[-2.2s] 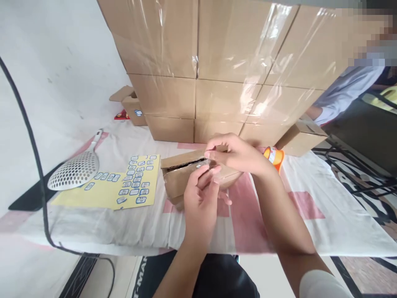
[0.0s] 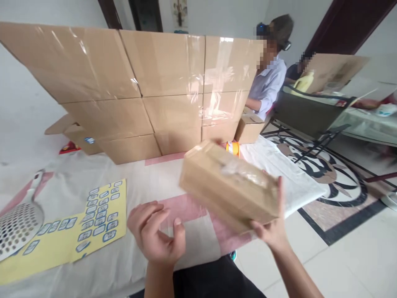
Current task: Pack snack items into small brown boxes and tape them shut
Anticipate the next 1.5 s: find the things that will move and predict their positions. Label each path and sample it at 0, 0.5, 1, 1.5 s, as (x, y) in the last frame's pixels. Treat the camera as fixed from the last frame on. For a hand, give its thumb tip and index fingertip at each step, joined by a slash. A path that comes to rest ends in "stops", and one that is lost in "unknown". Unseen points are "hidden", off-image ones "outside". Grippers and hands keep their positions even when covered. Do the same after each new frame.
small brown cardboard box: (236, 151) (263, 140) (252, 128) (251, 129)
left hand: (176, 213)/(170, 210) (174, 199)/(171, 195) (114, 215)/(111, 212) (80, 141)/(70, 124)

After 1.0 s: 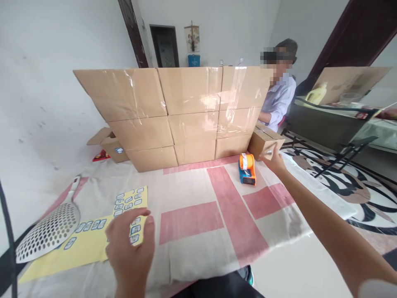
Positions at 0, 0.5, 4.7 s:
small brown cardboard box: (113, 147) (113, 145) (180, 191)
left hand: (146, 218)/(143, 215) (113, 152)/(108, 138) (166, 185)/(169, 183)
right hand: (258, 157)/(278, 146) (264, 185)/(267, 175) (205, 204)/(210, 168)

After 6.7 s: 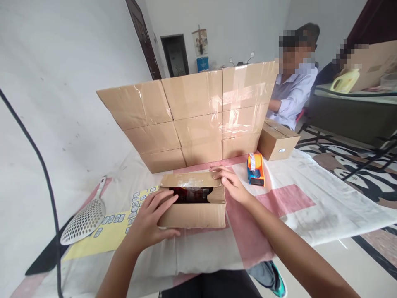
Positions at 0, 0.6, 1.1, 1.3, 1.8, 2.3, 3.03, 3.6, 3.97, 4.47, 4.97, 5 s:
orange and blue tape dispenser: (256, 169) (256, 169) (256, 169) (256, 169) (245, 174) (232, 180) (232, 183) stops
small brown cardboard box: (192, 201) (193, 195) (194, 192) (197, 183) (190, 176) stops
left hand: (176, 230)/(176, 195) (181, 184)/(171, 171) (178, 182)/(174, 171) (183, 172)/(181, 168) (222, 202)/(226, 199) (240, 203)/(243, 203) (240, 204)/(243, 208) stops
right hand: (221, 178)/(213, 181) (217, 187)/(211, 172) (258, 165)/(259, 162) (261, 159)/(263, 162) (245, 168)/(247, 177) (238, 183)/(238, 189) (237, 183)/(238, 190) (237, 183)/(239, 191) stops

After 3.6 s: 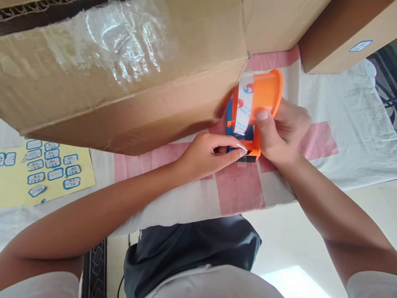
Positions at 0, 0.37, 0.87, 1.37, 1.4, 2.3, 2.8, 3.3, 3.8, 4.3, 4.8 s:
orange and blue tape dispenser: (252, 112) (251, 112) (253, 112) (255, 111) (255, 111) (254, 112) (252, 112) (253, 106) (267, 102) (327, 82) (270, 93)
strip of clear tape: hidden hidden hidden hidden hidden hidden hidden hidden (249, 154) (248, 168) (244, 161)
left hand: (244, 152)/(244, 156) (244, 153)/(243, 157) (243, 153)/(244, 157) (242, 153)/(245, 158) (242, 153)/(245, 158) (243, 153)/(245, 158) (244, 153)/(244, 158) (242, 144)/(242, 152) (249, 168)/(237, 181) (247, 169)/(229, 178) (244, 165)/(238, 174)

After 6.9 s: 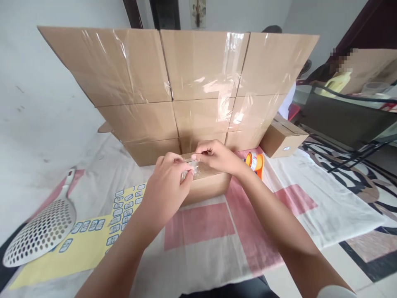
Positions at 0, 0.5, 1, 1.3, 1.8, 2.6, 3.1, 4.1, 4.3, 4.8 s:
small brown cardboard box: (202, 178) (200, 177) (200, 178) (200, 178) (197, 178) (196, 176) (195, 173) (203, 177) stops
yellow sheet of label stickers: (109, 225) (109, 225) (109, 225) (109, 225) (109, 225) (109, 225) (115, 226) (142, 240) (153, 231) (139, 226)
blue-bordered label sticker: hidden hidden hidden hidden hidden hidden hidden (131, 229) (138, 213) (141, 217)
left hand: (189, 171)/(191, 182) (195, 170)/(183, 147) (199, 173)/(193, 154) (196, 172)/(195, 162) (198, 187)/(200, 177) (213, 214)/(206, 183) (133, 198)/(128, 187) (148, 234)/(133, 212) (140, 221)/(128, 211) (130, 229)/(139, 222)
right hand: (188, 158)/(203, 164) (193, 151)/(200, 159) (190, 159)/(193, 166) (193, 159)/(194, 162) (194, 163)/(195, 154) (196, 159)/(205, 159) (201, 149)/(207, 149) (146, 233)/(157, 243) (148, 219)/(166, 230) (152, 226)/(151, 240)

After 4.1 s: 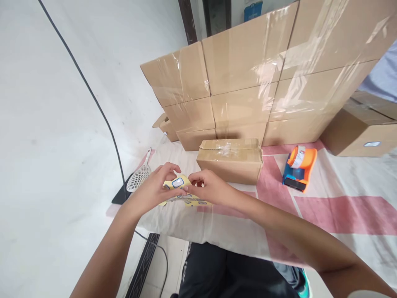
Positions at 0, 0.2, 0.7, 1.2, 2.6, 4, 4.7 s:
small brown cardboard box: (230, 160) (230, 160) (230, 160) (230, 160) (223, 157) (320, 175) outside
yellow sheet of label stickers: (183, 194) (189, 189) (181, 182) (178, 193) (172, 192) stops
blue-bordered label sticker: (177, 182) (181, 173) (182, 176) (152, 175) (246, 170) (365, 224) (371, 183)
left hand: (186, 189)/(179, 174) (182, 180)/(176, 171) (176, 180)/(181, 178) (148, 175)/(154, 176) (212, 156)/(193, 149) (263, 174)/(233, 144) (260, 237)/(258, 221)
right hand: (185, 187)/(191, 195) (186, 177)/(196, 188) (188, 181)/(187, 190) (186, 163)/(188, 172) (273, 162)/(261, 163) (348, 233)/(385, 182) (374, 170)/outside

